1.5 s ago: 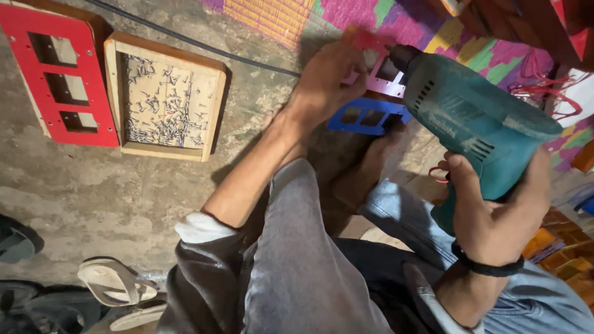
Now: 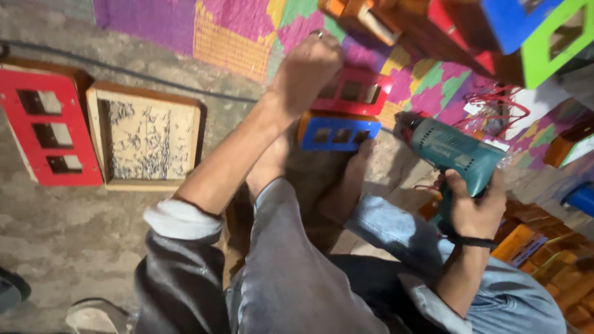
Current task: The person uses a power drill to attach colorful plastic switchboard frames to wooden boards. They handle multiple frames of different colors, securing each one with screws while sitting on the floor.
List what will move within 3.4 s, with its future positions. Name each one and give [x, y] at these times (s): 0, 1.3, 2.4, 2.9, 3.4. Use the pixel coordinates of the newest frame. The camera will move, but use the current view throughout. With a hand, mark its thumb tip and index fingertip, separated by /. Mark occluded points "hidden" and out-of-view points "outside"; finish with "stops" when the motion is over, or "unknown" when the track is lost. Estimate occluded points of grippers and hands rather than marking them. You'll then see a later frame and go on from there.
teal power drill: [455, 153] [444, 187] [473, 168] [463, 174] [464, 182]
wooden box with red frame: [353, 92] [354, 105] [358, 103] [346, 93] [435, 114]
wooden box with blue frame: [340, 134] [340, 134] [340, 134] [353, 134] [405, 181]
left hand: [326, 67]/[328, 61] [337, 80]/[331, 75] [227, 155]/[170, 144] [349, 136]/[365, 101] [364, 197]/[463, 146]
right hand: [452, 174]/[467, 164] [417, 184]/[451, 172] [454, 159]/[477, 138] [438, 164]/[468, 141] [439, 178]/[462, 146]

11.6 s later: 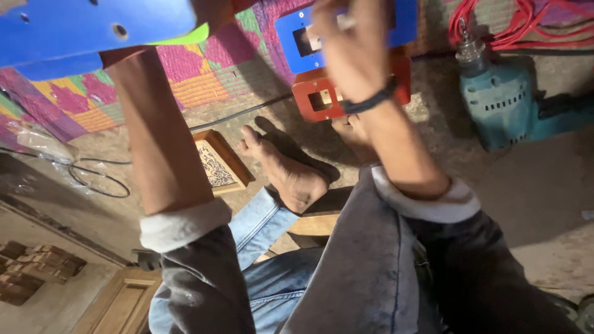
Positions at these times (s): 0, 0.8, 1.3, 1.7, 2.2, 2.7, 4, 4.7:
teal power drill: [499, 104] [499, 104] [499, 104] [493, 76] [413, 62] [313, 84] [356, 128] [365, 122]
wooden box with blue frame: [339, 33] [343, 55] [336, 49] [298, 66] [303, 50] [315, 47] [287, 67] [287, 67]
wooden box with maroon frame: [348, 91] [348, 91] [348, 91] [316, 113] [289, 136] stops
right hand: [316, 4]/outside [431, 84]/[481, 27] [523, 118]/[539, 62] [503, 130]/[520, 43] [437, 139]/outside [347, 141]/[316, 24] [378, 183]/[380, 109] [391, 174]/[397, 99]

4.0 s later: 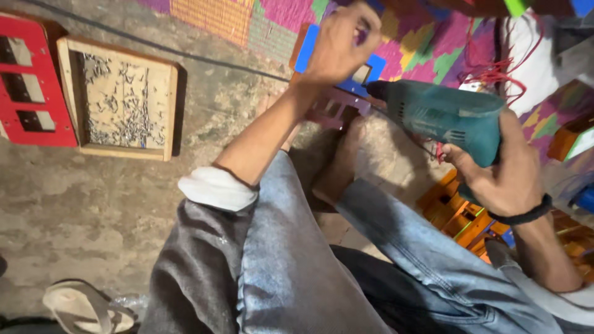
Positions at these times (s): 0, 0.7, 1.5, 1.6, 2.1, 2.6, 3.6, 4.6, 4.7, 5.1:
teal power drill: [445, 116] [427, 119] [432, 117] [428, 118] [437, 134] [433, 136] [425, 141] [390, 192] stops
left hand: [374, 34]/[371, 30] [347, 82]/[358, 76] [362, 72]/[363, 70] [359, 74]/[362, 72] [353, 81]/[357, 75] [351, 80]/[357, 78] [362, 64]/[356, 65] [348, 78]/[346, 77] [344, 85]/[343, 86] [340, 119]/[349, 111]
right hand: [449, 150]/[476, 109] [434, 152]/[466, 111] [426, 141]/[469, 112] [427, 144]/[468, 114] [437, 166]/[473, 136] [433, 167]/[469, 135] [427, 172]/[463, 139] [380, 215]/[400, 209] stops

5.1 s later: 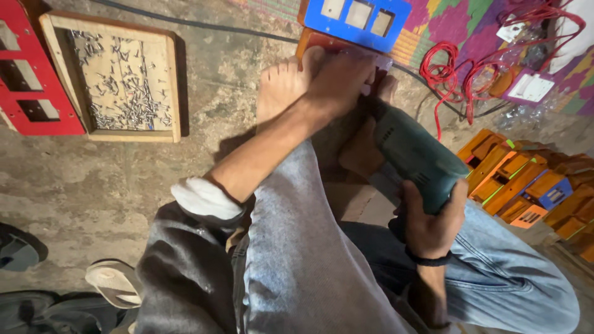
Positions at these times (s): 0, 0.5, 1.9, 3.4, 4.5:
teal power drill: [420, 158] [419, 149] [376, 139] [413, 94] [428, 95]
left hand: [360, 81]/[371, 70] [362, 85]/[363, 79] [311, 76]/[316, 72] [302, 24]/[297, 25] [334, 44]/[335, 38]
right hand: [408, 184]/[432, 177] [406, 174]/[440, 164] [368, 174]/[406, 153] [403, 134]/[441, 112] [416, 133]/[451, 110]

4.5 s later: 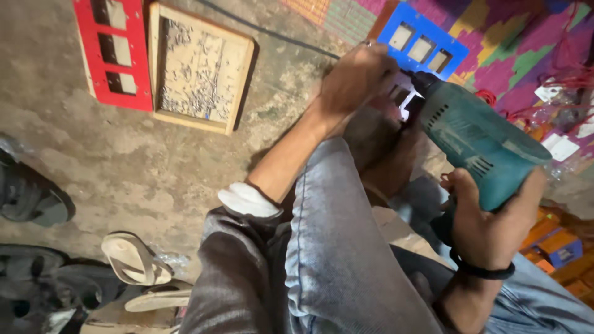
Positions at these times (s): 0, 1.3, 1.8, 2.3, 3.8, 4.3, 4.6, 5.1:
teal power drill: [478, 139] [462, 123] [471, 112] [534, 78] [532, 34] [537, 21] [526, 20] [563, 91]
left hand: [389, 76]/[391, 71] [383, 46]/[390, 37] [393, 60]/[398, 46] [395, 56]/[389, 59] [406, 18]/[396, 7] unknown
right hand: [460, 171]/[498, 157] [445, 154]/[490, 130] [460, 144]/[510, 118] [518, 110]/[563, 83] [535, 73]/[530, 84] [549, 65]/[542, 84] [534, 45]/[532, 66] [554, 120]/outside

